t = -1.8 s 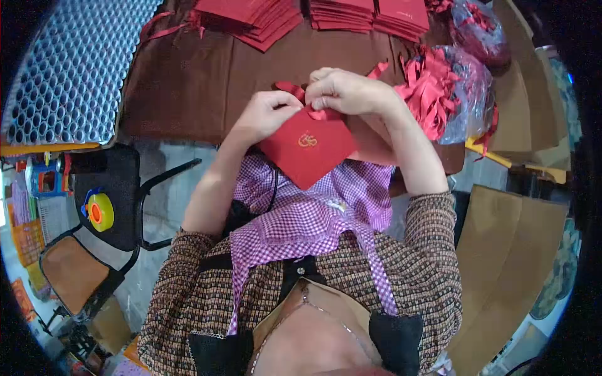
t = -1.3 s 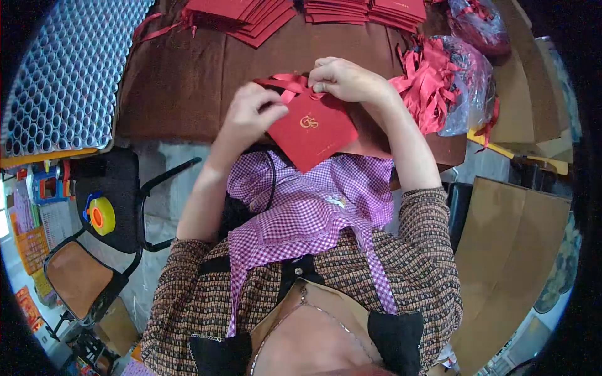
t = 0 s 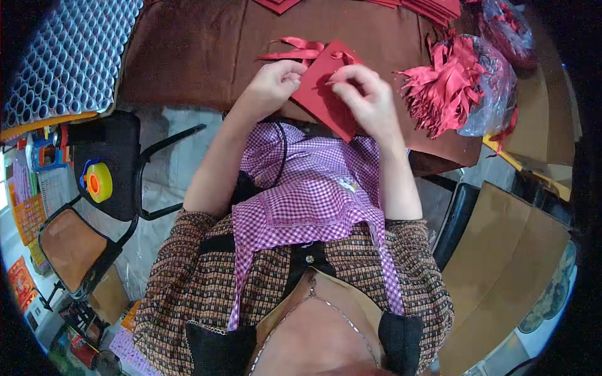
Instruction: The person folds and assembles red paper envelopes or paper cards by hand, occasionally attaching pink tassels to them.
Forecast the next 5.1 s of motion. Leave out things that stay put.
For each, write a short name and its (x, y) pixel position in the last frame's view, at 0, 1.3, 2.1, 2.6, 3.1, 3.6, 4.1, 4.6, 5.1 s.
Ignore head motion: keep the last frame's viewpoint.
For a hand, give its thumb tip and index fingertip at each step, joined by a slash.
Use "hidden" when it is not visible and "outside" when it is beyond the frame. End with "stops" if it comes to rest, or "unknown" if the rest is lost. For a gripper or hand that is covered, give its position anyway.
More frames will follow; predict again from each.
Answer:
red paper bag with gold logo: (329, 92) (352, 61) (339, 120) (339, 124) (337, 131) (331, 112) (335, 101) (317, 107) outside
pink satin ribbon: (306, 51) (310, 46) (325, 63) (325, 65) (313, 87) (312, 67) (328, 65) (301, 68) outside
left hand: (299, 80)/(305, 71) (309, 81)/(313, 70) (315, 96)/(319, 90) (314, 91)/(315, 90) (281, 63)/(287, 65) (311, 81)/(320, 80) (304, 74)/(318, 65) (295, 74)/(308, 68) outside
right hand: (340, 84)/(339, 77) (328, 87)/(328, 77) (341, 87)/(339, 83) (342, 88)/(339, 86) (347, 101)/(342, 99) (347, 78)/(342, 70) (371, 70)/(359, 68) (345, 66)/(343, 56) (321, 13)/outside

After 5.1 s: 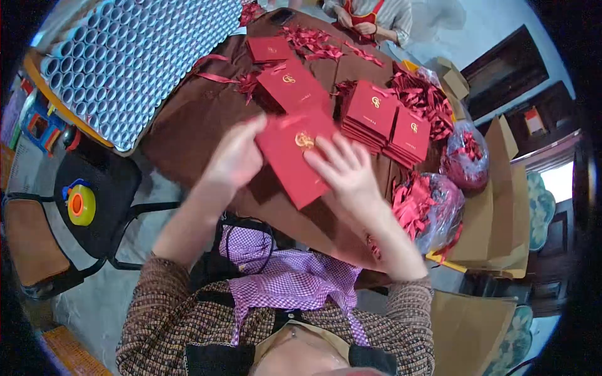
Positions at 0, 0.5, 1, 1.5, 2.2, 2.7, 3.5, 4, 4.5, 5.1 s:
red paper bag with gold logo: (297, 155) (291, 82) (291, 102) (300, 102) (302, 96) (296, 89) stops
red paper bag with gold logo: (269, 48) (269, 48) (269, 48) (269, 48) (269, 48) (277, 49) (272, 51) (272, 49) (263, 33) (250, 138)
pink satin ribbon: (290, 122) (282, 69) hidden hidden hidden (283, 72) stops
left hand: (263, 116)/(279, 116) (257, 54)/(251, 65) (293, 93)/(286, 73) (294, 92)/(286, 74) (295, 86)/(288, 65) (273, 53)/(269, 38) (267, 60)/(264, 51) (269, 58)/(265, 49) (254, 33)/(253, 31) (240, 150)/(241, 139)
right hand: (332, 175)/(311, 152) (327, 97)/(305, 79) (316, 118)/(298, 96) (323, 116)/(333, 106) (322, 139)/(333, 129) (323, 152)/(326, 141) (323, 152)/(323, 141) (323, 152)/(322, 142) (322, 152)/(322, 143) (334, 148)/(333, 139)

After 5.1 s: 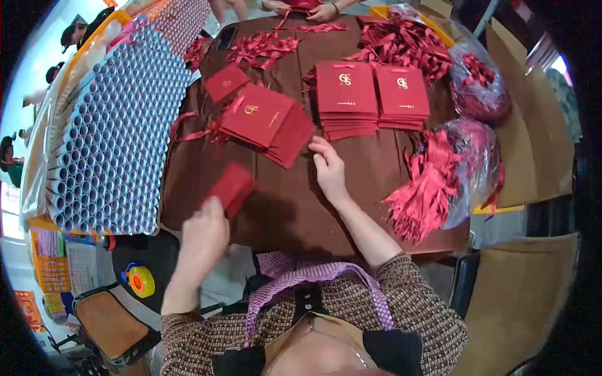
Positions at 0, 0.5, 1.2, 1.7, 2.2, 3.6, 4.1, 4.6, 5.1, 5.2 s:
red paper bag with gold logo: (231, 189) (301, 208) (289, 199) (301, 198) (312, 206) (317, 214) (303, 202) (307, 200) (316, 193) (324, 185)
flat red paper bags with gold logo: hidden hidden hidden (292, 260) (279, 257) stops
pink satin ribbon: hidden hidden (393, 204) (388, 225) hidden (358, 218) (364, 220) (370, 221) (376, 219) (380, 223)
left hand: (217, 214)/(214, 203) (305, 217)/(289, 199) (277, 199)/(264, 190) (280, 194)/(271, 188) (294, 205)/(291, 186) (301, 235)/(302, 221) (285, 230)/(296, 213) (292, 230)/(303, 215) (275, 225)/(290, 206) (263, 217)/(267, 197)
right hand: (317, 156)/(312, 148) (426, 192)/(424, 181) (401, 199)/(403, 195) (389, 188)/(384, 182) (350, 205)/(352, 198) (362, 212)/(360, 209) (357, 214)/(353, 206) (353, 218)/(355, 214) (361, 214)/(363, 212) (368, 216)/(370, 214)

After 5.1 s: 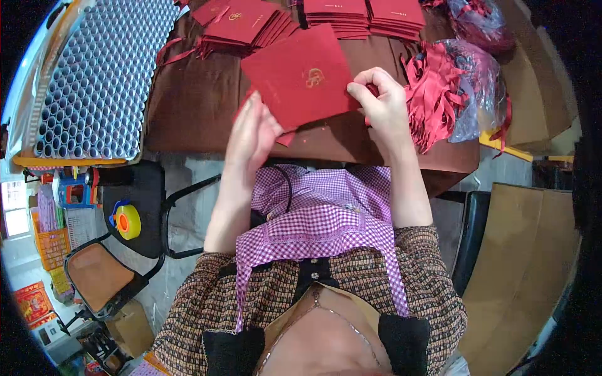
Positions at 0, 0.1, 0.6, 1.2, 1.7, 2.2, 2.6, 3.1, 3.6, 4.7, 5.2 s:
red paper bag with gold logo: (301, 78) (309, 64) (295, 101) (295, 82) (320, 126) (315, 113) (322, 111) (313, 107) (315, 106) (316, 113) (314, 119)
pink satin ribbon: (371, 92) (375, 90) (373, 82) (332, 134) (354, 113) (340, 87) (349, 94) (359, 104) (339, 117) (317, 93) (317, 99)
left hand: (250, 96)/(269, 84) (237, 92)/(246, 81) (256, 104)/(252, 83) (259, 114)/(245, 95) (314, 103)/(316, 85) (298, 90)/(293, 83) (301, 91)/(298, 81) (295, 95)/(296, 82) (296, 100)/(294, 81) (305, 108)/(306, 87) (306, 112)/(311, 88)
right hand: (351, 86)/(355, 85) (359, 82)/(362, 78) (351, 111)/(351, 105) (331, 104)/(326, 101) (332, 91)/(329, 91) (336, 101)/(331, 101) (338, 93)/(335, 95) (360, 68)/(352, 57) (336, 98)/(332, 96) (320, 94)/(327, 93) (320, 101)/(327, 101)

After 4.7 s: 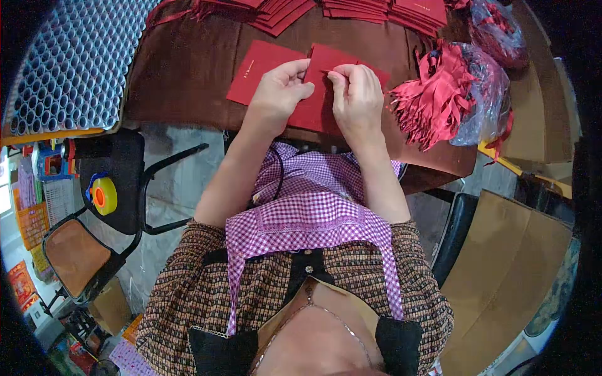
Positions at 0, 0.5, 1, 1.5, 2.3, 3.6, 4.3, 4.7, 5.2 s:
red paper bag with gold logo: (325, 94) (322, 100) (325, 102) (329, 105) (339, 108) (338, 128) (330, 124) (329, 116) (320, 115)
pink satin ribbon: (328, 71) (327, 78) (330, 84) (333, 81) (338, 74) (350, 105) (355, 111) (347, 105) (356, 105)
left hand: (313, 87)/(316, 63) (314, 91)/(323, 65) (315, 94)/(327, 70) (322, 94)/(324, 71) (332, 100)/(337, 80) (333, 98)/(335, 92) (266, 60)/(262, 47) (302, 105)/(294, 98) (294, 100)/(286, 93)
right hand: (333, 74)/(341, 74) (333, 82)/(341, 83) (336, 87)/(345, 88) (338, 83)/(347, 86) (347, 90)/(352, 92) (357, 92)/(354, 86) (355, 88)/(353, 80) (375, 74)/(375, 62) (391, 134)/(392, 125)

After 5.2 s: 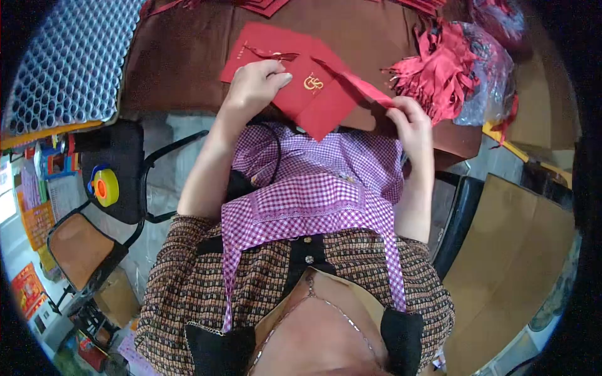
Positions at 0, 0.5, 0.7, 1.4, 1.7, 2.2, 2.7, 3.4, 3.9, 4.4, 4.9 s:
red paper bag with gold logo: (315, 92) (327, 89) (327, 87) (329, 69) (330, 68) (336, 64) (342, 65) (340, 67) (336, 68) (336, 69) (343, 64)
pink satin ribbon: (353, 81) (344, 62) (355, 71) (335, 54) (336, 52) (340, 53) stops
left hand: (287, 77)/(280, 71) (288, 83)/(295, 73) (289, 83)/(295, 71) (297, 81)/(300, 69) (301, 81)/(302, 69) (301, 81)/(305, 69) (309, 87)/(312, 72) (304, 88)/(308, 74) (305, 86)/(306, 72) stops
right hand: (391, 110)/(391, 101) (416, 105)/(407, 86) (406, 96)/(401, 78) (322, 87)/(324, 80) (320, 88)/(321, 82) (324, 85)/(327, 80) (326, 88)/(330, 82) (327, 96)/(331, 83) (332, 88)/(334, 82) (328, 88)/(332, 85) (322, 92)/(326, 81)

